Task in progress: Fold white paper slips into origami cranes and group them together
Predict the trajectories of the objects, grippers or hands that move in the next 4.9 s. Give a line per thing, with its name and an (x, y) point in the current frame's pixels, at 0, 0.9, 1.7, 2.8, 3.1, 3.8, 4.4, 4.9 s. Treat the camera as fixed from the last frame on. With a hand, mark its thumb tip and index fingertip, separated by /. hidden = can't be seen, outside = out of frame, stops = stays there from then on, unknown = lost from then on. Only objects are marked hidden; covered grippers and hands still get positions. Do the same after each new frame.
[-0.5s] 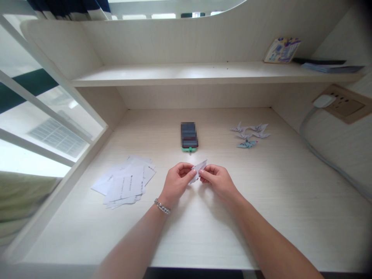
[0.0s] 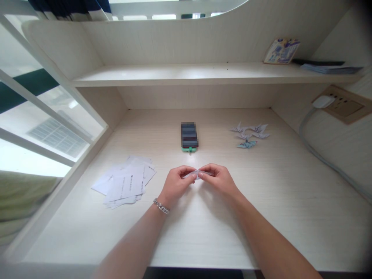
partly folded white paper crane: (196, 174) (198, 178) (196, 177) (196, 180) (195, 180) (196, 182) (197, 169) (197, 168)
right hand: (200, 174)/(199, 172) (199, 178)/(198, 175) (202, 176)/(197, 175) (202, 177)/(200, 181) (201, 178)/(199, 182) (198, 180)/(200, 185) (201, 169)/(200, 168) (200, 170)/(199, 168)

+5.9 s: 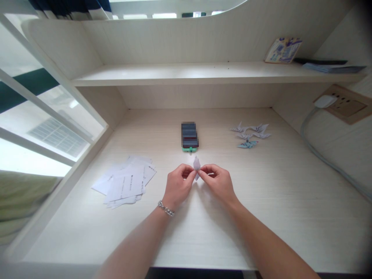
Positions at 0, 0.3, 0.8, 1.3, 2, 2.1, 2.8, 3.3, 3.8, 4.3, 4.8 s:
partly folded white paper crane: (197, 167) (197, 167) (197, 166) (197, 165) (201, 166) (201, 166) (201, 167) (198, 172) (196, 173) (196, 176) (198, 177)
left hand: (197, 172)/(196, 173) (197, 172)/(197, 171) (197, 173)/(199, 171) (197, 174)/(200, 171) (199, 174)/(196, 171) (199, 174)/(198, 172) (198, 174)/(201, 171) (196, 171)/(197, 170) (196, 170)/(193, 165) (198, 172)/(199, 170) (200, 174)/(200, 174)

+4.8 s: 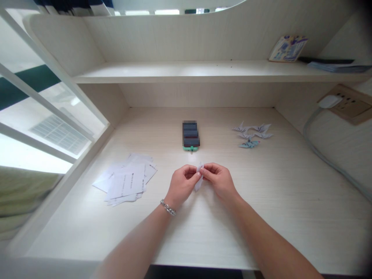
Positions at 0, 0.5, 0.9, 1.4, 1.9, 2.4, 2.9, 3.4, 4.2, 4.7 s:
right hand: (200, 170)/(200, 169) (202, 168)/(201, 167) (203, 167)/(203, 168) (205, 165)/(202, 167) (203, 168)/(202, 167) (200, 170)/(200, 171) (199, 172)/(200, 174) (199, 175)/(199, 177) (197, 177)/(199, 179) (198, 179)/(199, 180)

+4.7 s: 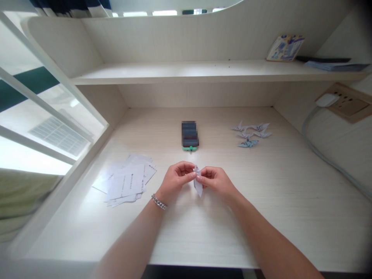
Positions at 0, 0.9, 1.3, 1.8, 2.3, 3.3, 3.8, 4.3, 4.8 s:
partly folded white paper crane: (198, 181) (196, 184) (197, 184) (196, 183) (196, 183) (196, 181) (198, 174) (200, 171) (197, 179)
left hand: (197, 175)/(196, 168) (195, 175)/(197, 172) (195, 173)/(195, 173) (196, 171)/(194, 171) (195, 170)/(194, 171) (196, 170)/(194, 167) (200, 173)/(198, 175) (200, 176)/(199, 175) (196, 172)/(194, 168)
right hand: (197, 178)/(198, 179) (194, 182)/(197, 182) (195, 181)/(197, 182) (194, 179)/(196, 181) (193, 179)/(196, 181) (194, 176)/(196, 179) (198, 171)/(199, 174) (202, 167)/(203, 168) (196, 176)/(198, 180)

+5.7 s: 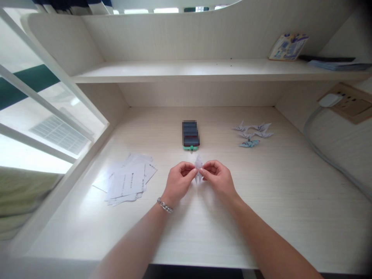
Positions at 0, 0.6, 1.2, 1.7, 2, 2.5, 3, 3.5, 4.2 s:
partly folded white paper crane: (198, 169) (198, 175) (199, 177) (199, 176) (197, 174) (198, 174) (195, 170) (199, 169) (199, 177)
right hand: (201, 170)/(204, 167) (201, 175)/(200, 171) (201, 174)/(202, 172) (199, 175)/(205, 174) (198, 173)/(202, 165) (198, 173)/(201, 166) (199, 173)/(196, 169) (201, 169)/(199, 169) (200, 174)/(201, 171)

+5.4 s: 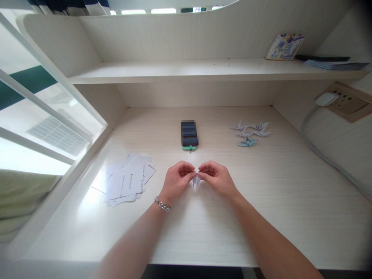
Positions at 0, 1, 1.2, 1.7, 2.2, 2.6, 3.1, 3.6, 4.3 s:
partly folded white paper crane: (196, 179) (198, 172) (195, 171) (194, 167) (195, 166) (197, 164) stops
left hand: (197, 173)/(195, 171) (198, 173)/(200, 172) (199, 174)/(198, 171) (195, 170)/(188, 165) (197, 170)/(196, 167) (196, 170)/(197, 167) (196, 170)/(197, 167) (197, 170)/(195, 167) (198, 171)/(197, 170)

